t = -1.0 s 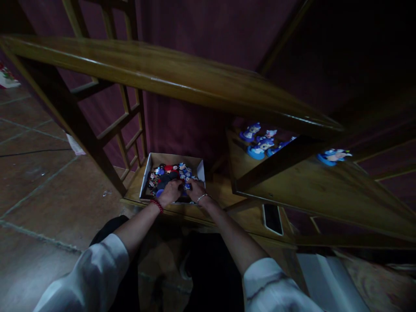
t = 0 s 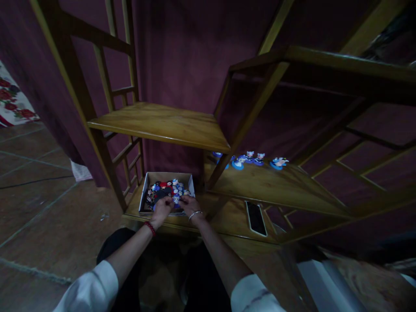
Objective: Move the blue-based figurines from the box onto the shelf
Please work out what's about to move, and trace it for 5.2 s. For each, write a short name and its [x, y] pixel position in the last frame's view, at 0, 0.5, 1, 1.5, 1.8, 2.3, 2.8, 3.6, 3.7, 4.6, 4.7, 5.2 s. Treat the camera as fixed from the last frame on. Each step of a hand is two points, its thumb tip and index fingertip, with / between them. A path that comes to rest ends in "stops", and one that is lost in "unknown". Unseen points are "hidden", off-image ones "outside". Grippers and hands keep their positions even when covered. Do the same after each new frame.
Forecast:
small figurine with indigo-blue base: [176, 200] [179, 206] [189, 214] [204, 219] [216, 224] [239, 226] [268, 218] [280, 186] [278, 185] [267, 174] [265, 172] [260, 170]
left hand: [173, 204]/[175, 205] [176, 206]/[178, 205] [187, 215]/[187, 214] [200, 224]/[201, 221] [210, 232]/[213, 225] [232, 233]/[234, 225] [257, 225]/[258, 217] [272, 195]/[272, 188] [271, 192]/[270, 186] [259, 184]/[259, 181] [257, 183]/[257, 181] [254, 183]/[255, 176]
right hand: [179, 203]/[177, 200] [183, 206]/[180, 204] [193, 216]/[189, 214] [206, 232]/[203, 223] [218, 245]/[214, 227] [244, 249]/[238, 229] [276, 243]/[265, 220] [282, 202]/[275, 188] [277, 199]/[273, 187] [266, 184]/[266, 176] [265, 183]/[265, 175] [260, 178]/[260, 169]

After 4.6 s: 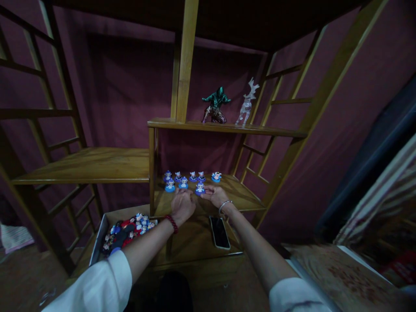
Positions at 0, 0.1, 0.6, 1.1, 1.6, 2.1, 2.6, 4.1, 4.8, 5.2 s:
left hand: [191, 198]/[193, 195] [189, 198]/[191, 196] [188, 198]/[190, 192] [191, 196]/[194, 190] [191, 194]/[192, 189] [190, 194]/[191, 189] [190, 194]/[192, 190] [190, 194]/[192, 191] [186, 202]/[188, 198] [183, 212]/[187, 208]

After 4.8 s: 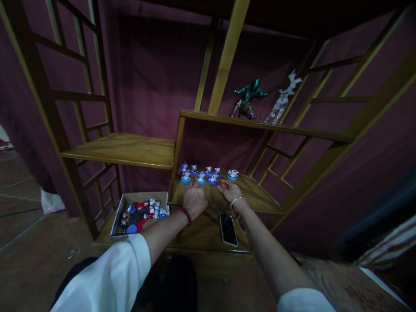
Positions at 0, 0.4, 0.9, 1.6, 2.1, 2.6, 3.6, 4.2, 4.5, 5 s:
left hand: [203, 195]/[204, 191] [201, 203]/[204, 200] [189, 222]/[197, 210] [159, 232]/[168, 225] [142, 235]/[149, 227] [142, 231]/[142, 234] [149, 222]/[149, 227] [153, 222]/[153, 227] stops
right hand: [218, 187]/[219, 181] [218, 192]/[218, 188] [197, 212]/[196, 208] [165, 226]/[164, 222] [157, 229]/[152, 226] unknown

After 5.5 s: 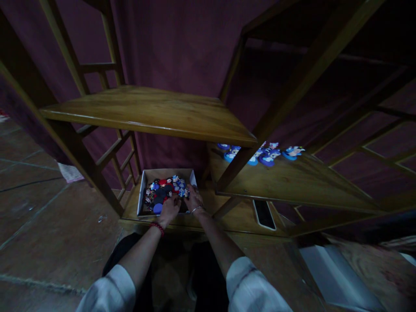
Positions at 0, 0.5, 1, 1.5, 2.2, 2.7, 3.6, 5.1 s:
small white-headed figurine with blue base: [185, 192] [185, 195] [185, 196] [187, 199] [187, 200] [188, 202] stops
left hand: [179, 201]/[181, 200] [181, 199]/[183, 196] [178, 200]/[181, 196] [179, 201]/[184, 199] [176, 197]/[179, 195] [184, 196]/[190, 194] stops
right hand: [187, 198]/[187, 185] [188, 203]/[186, 185] [185, 202]/[185, 188] [185, 203]/[184, 198] [186, 205]/[185, 201] stops

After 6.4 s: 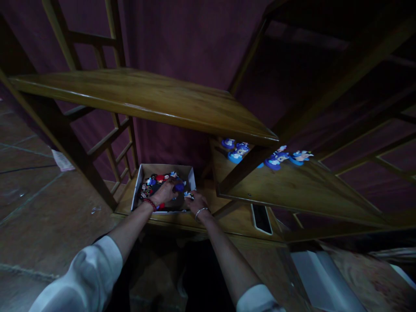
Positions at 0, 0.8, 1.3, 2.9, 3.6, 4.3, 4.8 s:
small white-headed figurine with blue base: [188, 196] [186, 195] [183, 197] [179, 201] [181, 198] [181, 196] [182, 193]
left hand: [178, 192]/[183, 186] [173, 207]/[178, 205] [174, 205]/[180, 201] [168, 202]/[174, 202] unknown
right hand: [187, 197]/[186, 196] [183, 196]/[187, 193] [182, 200]/[181, 195] [180, 203]/[178, 198] [180, 201]/[181, 196] [180, 200]/[181, 195] [184, 194]/[184, 189]

